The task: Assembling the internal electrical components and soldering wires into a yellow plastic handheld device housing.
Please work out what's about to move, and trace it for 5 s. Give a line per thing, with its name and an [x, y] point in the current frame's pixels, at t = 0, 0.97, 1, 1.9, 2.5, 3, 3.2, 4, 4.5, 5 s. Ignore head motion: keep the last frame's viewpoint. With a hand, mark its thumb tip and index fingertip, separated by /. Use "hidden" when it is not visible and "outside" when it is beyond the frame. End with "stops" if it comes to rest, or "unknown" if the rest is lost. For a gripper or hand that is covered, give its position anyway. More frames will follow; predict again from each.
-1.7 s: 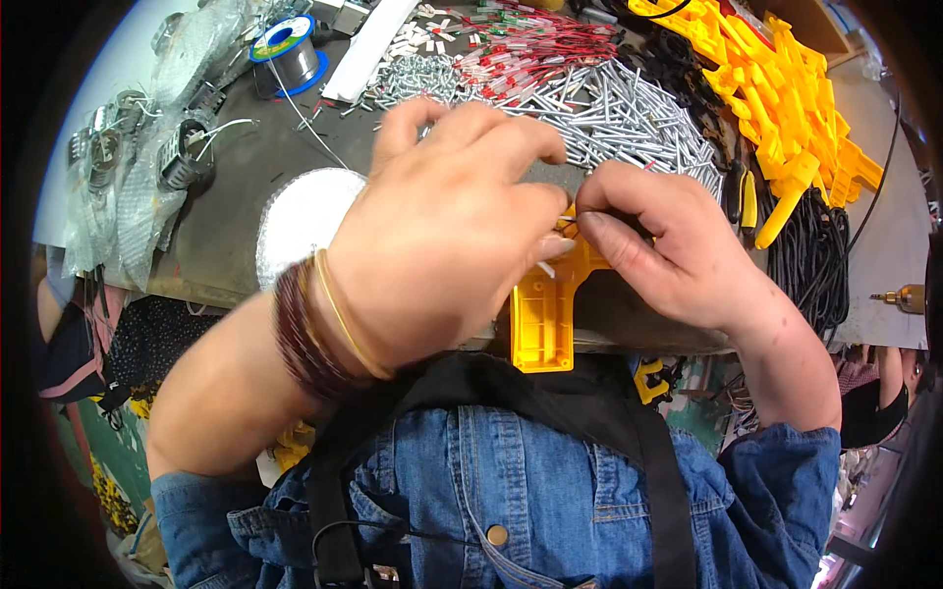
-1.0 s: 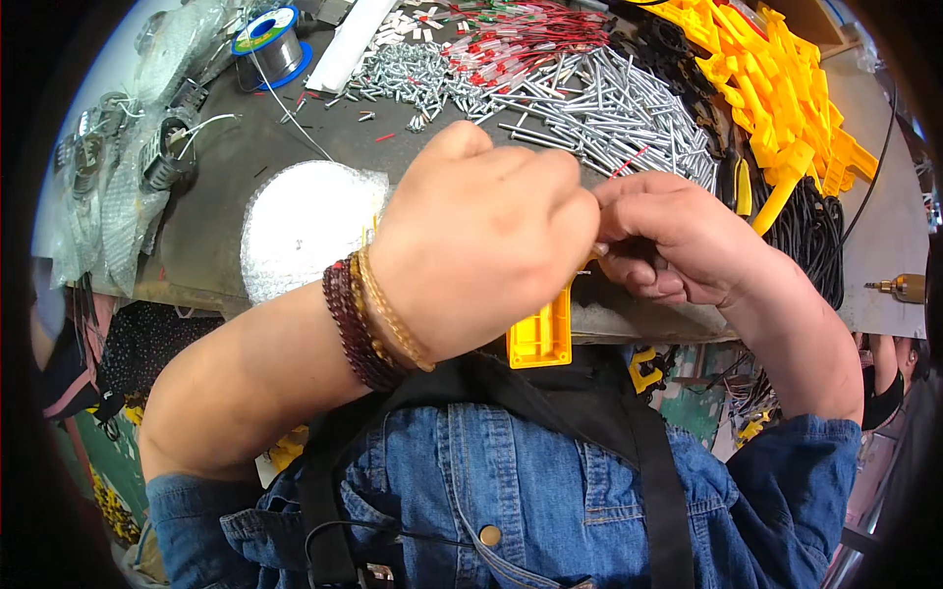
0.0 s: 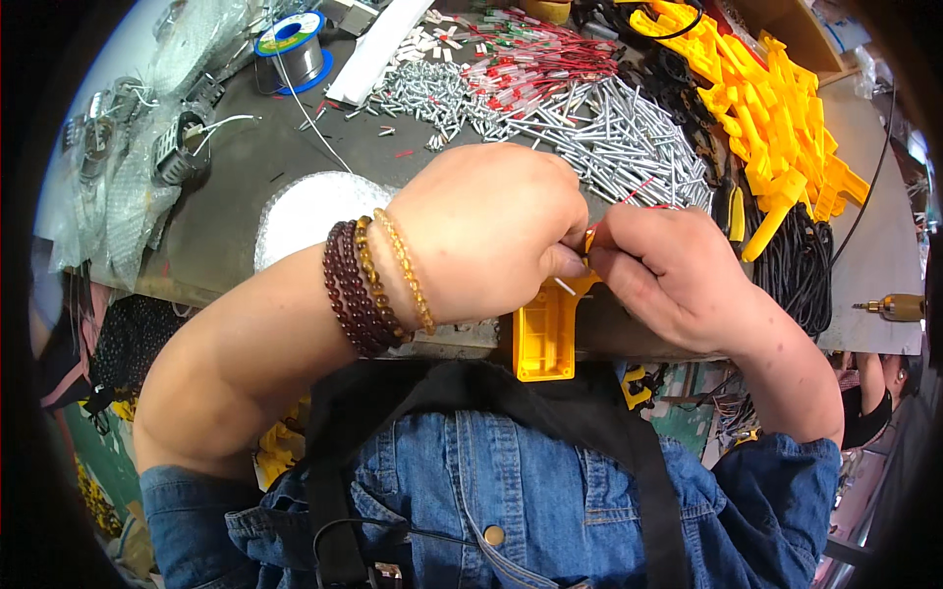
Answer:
yellow device housing with bubble-wrapped heating plate: [551, 294] [546, 277] [551, 276] [567, 250] [555, 267] [558, 262] [559, 253] [594, 266] [535, 316] [539, 314]
small white insulating sleeve: hidden hidden hidden [633, 215] [587, 225] [570, 226] hidden hidden hidden hidden
left hand: [550, 263]/[537, 247] [561, 252]/[543, 226] [566, 253]/[548, 227] [567, 234]/[548, 222] [556, 243]/[550, 198] [555, 230]/[541, 214] [526, 215]/[514, 209] [526, 289]/[556, 280] [546, 298]/[560, 285] [559, 302]/[561, 280]
right hand: [605, 261]/[609, 259] [579, 150]/[601, 164] [558, 90]/[581, 106] [639, 231]/[633, 208] [603, 235]/[595, 216] [604, 237]/[607, 226] [598, 237]/[597, 222] [593, 334]/[581, 310] [581, 319]/[584, 298] [595, 298]/[597, 276]

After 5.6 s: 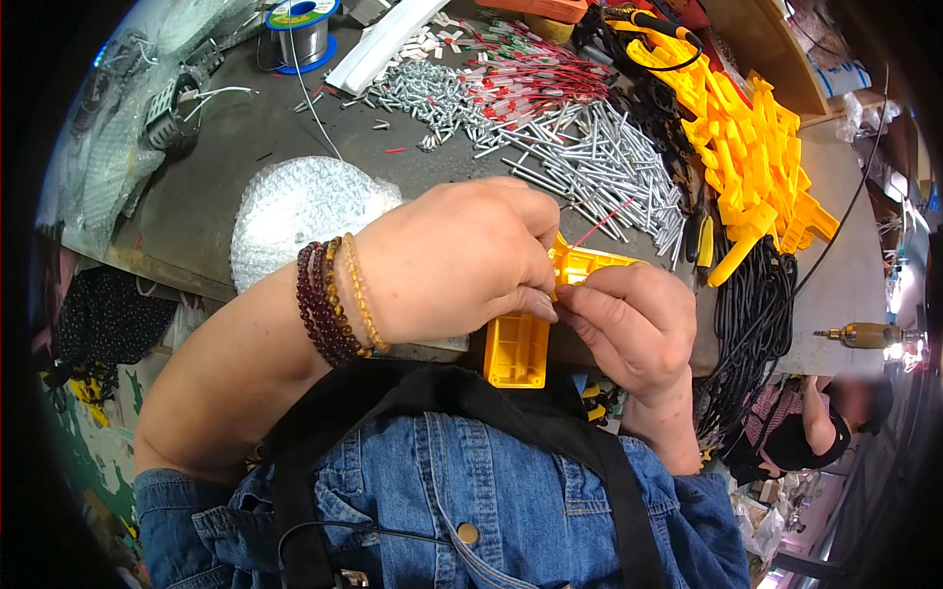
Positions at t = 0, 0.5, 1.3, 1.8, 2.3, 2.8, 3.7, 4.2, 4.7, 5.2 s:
yellow device housing with bubble-wrapped heating plate: [525, 324] [527, 313] [526, 370] [525, 359] [544, 261] [525, 264] stops
black power cord: hidden hidden hidden hidden hidden hidden [878, 369] [804, 232] [725, 282] [707, 259]
left hand: [533, 313]/[538, 288] [532, 295]/[538, 279] [541, 306]/[550, 282] [543, 296]/[544, 276] [526, 289]/[536, 277] [583, 341]/[653, 259] outside/[768, 266] [721, 393]/[734, 314] [586, 405]/[571, 403] [538, 127]/[537, 115]
right hand: [567, 315]/[572, 295] [566, 307]/[579, 287] [569, 308]/[577, 313] [563, 294]/[580, 306] [538, 294]/[574, 289] [795, 276]/[794, 282] [904, 327]/[892, 300] [847, 210]/[831, 188] [606, 406]/[618, 374] [574, 395]/[580, 377]

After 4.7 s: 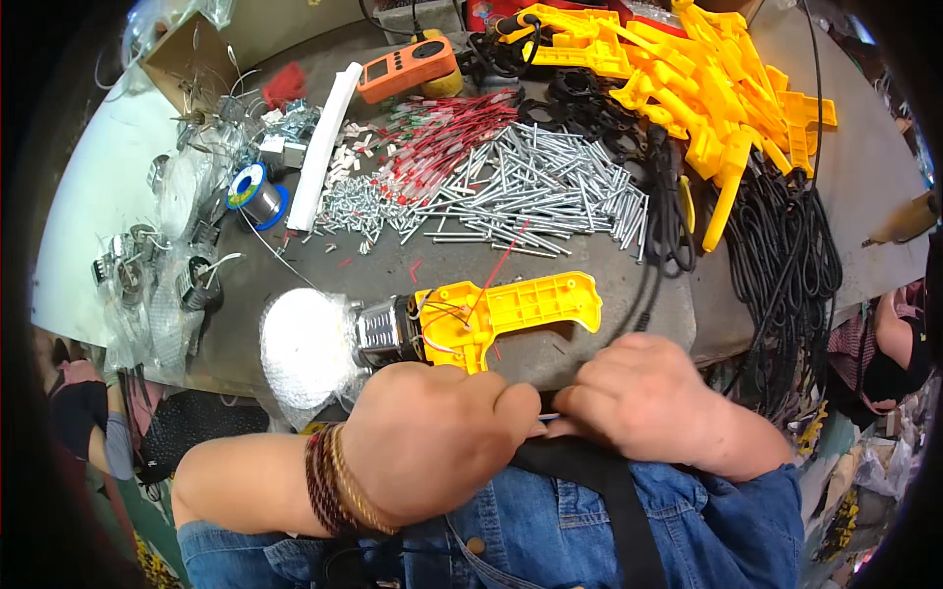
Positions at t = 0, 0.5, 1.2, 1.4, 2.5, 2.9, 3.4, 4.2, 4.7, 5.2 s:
black power cord: [666, 250] [653, 231] [645, 240] [641, 243] [629, 244] [620, 223] [598, 215] [587, 217] [596, 223] [581, 227]
small white insulating sleeve: hidden hidden hidden [457, 388] [504, 419] hidden hidden hidden hidden hidden
left hand: [524, 429]/[495, 430] [449, 187]/[445, 177] [411, 232]/[418, 220] [446, 393]/[445, 371] [470, 433]/[490, 416] [416, 420]/[405, 408] [434, 356]/[450, 328] [438, 363]/[451, 333] [443, 372]/[449, 357] [446, 377]/[456, 359]
right hand: [573, 423]/[574, 389] [535, 418]/[547, 400] [542, 414]/[549, 394] [536, 431]/[540, 409] [521, 464]/[505, 404] [519, 408]/[514, 394] [498, 348]/[495, 345] [491, 345]/[491, 336] [501, 351]/[512, 344] [501, 387]/[486, 370]

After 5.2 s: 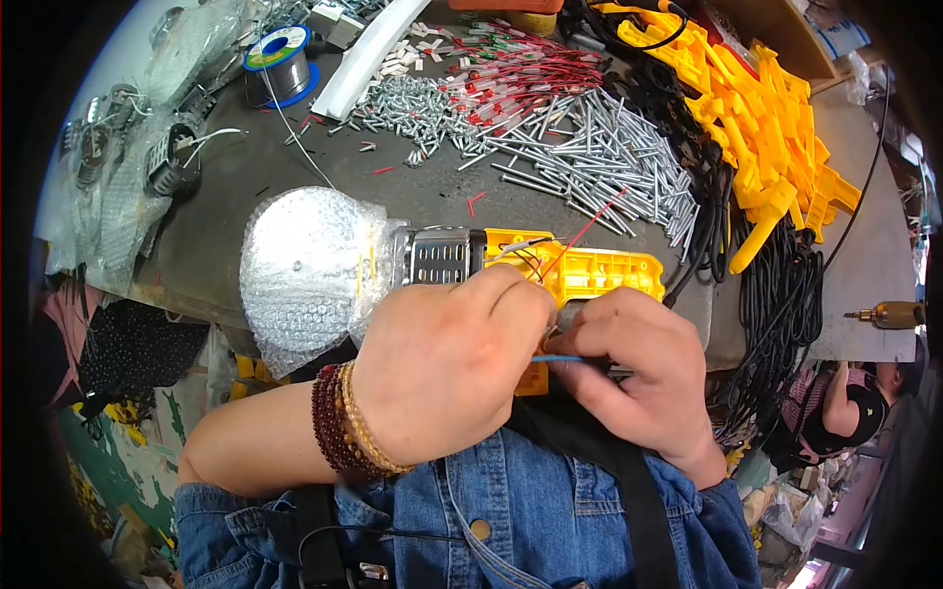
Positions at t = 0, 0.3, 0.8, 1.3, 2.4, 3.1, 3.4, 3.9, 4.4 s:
black power cord: [710, 228] [716, 230] [717, 224] [728, 222] [725, 226] [722, 205] [712, 194] [711, 197] [715, 201]
left hand: [503, 339]/[526, 322] [518, 347]/[526, 325] [522, 346]/[542, 322] [456, 345]/[482, 212] [582, 265]/[581, 244] [574, 278]/[584, 265] [576, 286]/[579, 273] [584, 279]/[575, 269] [573, 276]/[575, 264]
right hand: [570, 364]/[565, 343] [567, 357]/[564, 328] [594, 353]/[587, 322] [598, 319]/[605, 299] [584, 286]/[595, 282] [605, 266]/[626, 261] [604, 263]/[623, 255] [600, 252]/[606, 262] [606, 255]/[613, 263]

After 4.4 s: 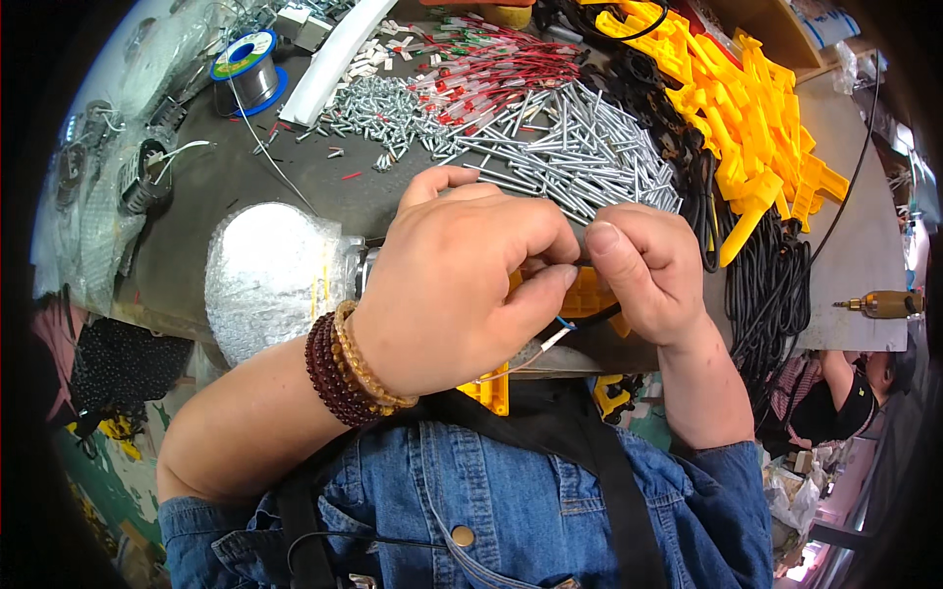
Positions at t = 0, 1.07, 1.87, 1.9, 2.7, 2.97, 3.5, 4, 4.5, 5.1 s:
yellow device housing with bubble-wrapped heating plate: [491, 384] [491, 384] [491, 384] [491, 384] [491, 384] [491, 384] [491, 384] [491, 384] [444, 298] [441, 298]
black power cord: [697, 199] [660, 265] [603, 312] [601, 314] [701, 159] [697, 160] [684, 165] [690, 179] [689, 205] [698, 267]
small white insulating sleeve: hidden hidden hidden hidden [618, 255] [628, 258] [572, 279] [548, 281] [523, 282] [523, 282]
right hand: [583, 257]/[591, 264] [495, 87]/[505, 98] [413, 54]/[429, 41] [418, 52]/[432, 38] [623, 276]/[630, 258] [626, 278]/[634, 255] [586, 296]/[586, 266] [641, 272]/[641, 269] [630, 314]/[631, 272] [634, 20]/outside

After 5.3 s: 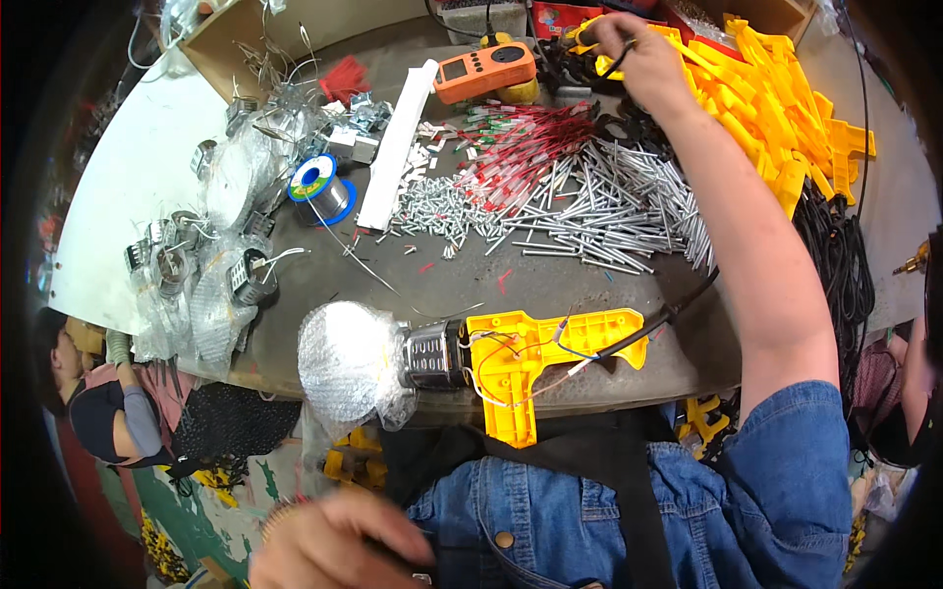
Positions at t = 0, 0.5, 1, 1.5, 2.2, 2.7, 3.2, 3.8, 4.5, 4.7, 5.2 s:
soldering iron with black and yellow handle: [589, 37] [731, 182] [691, 212] [684, 211] [692, 214] [698, 210] [705, 218] [672, 243] [665, 237] stops
solder wire from blue spool: [357, 258] [348, 233] [374, 225] [406, 245] [428, 248] [562, 297] [387, 236] [340, 288] [346, 299] [348, 297] [353, 294]
left hand: [489, 545]/[495, 512] [482, 308]/[469, 293] [477, 263]/[472, 256] [523, 298]/[539, 275] [542, 295]/[551, 275] [540, 294]/[543, 277] [487, 311]/[497, 297] [465, 349]/[463, 335] [470, 325]/[469, 305] [474, 325]/[474, 307] [476, 320]/[477, 301]
right hand: [611, 41]/[604, 24] [815, 148]/[785, 137] [760, 145]/[734, 143] [761, 146]/[728, 136] [772, 151]/[735, 137] [783, 154]/[745, 138] [792, 159]/[754, 140] [793, 190]/[751, 158] stops

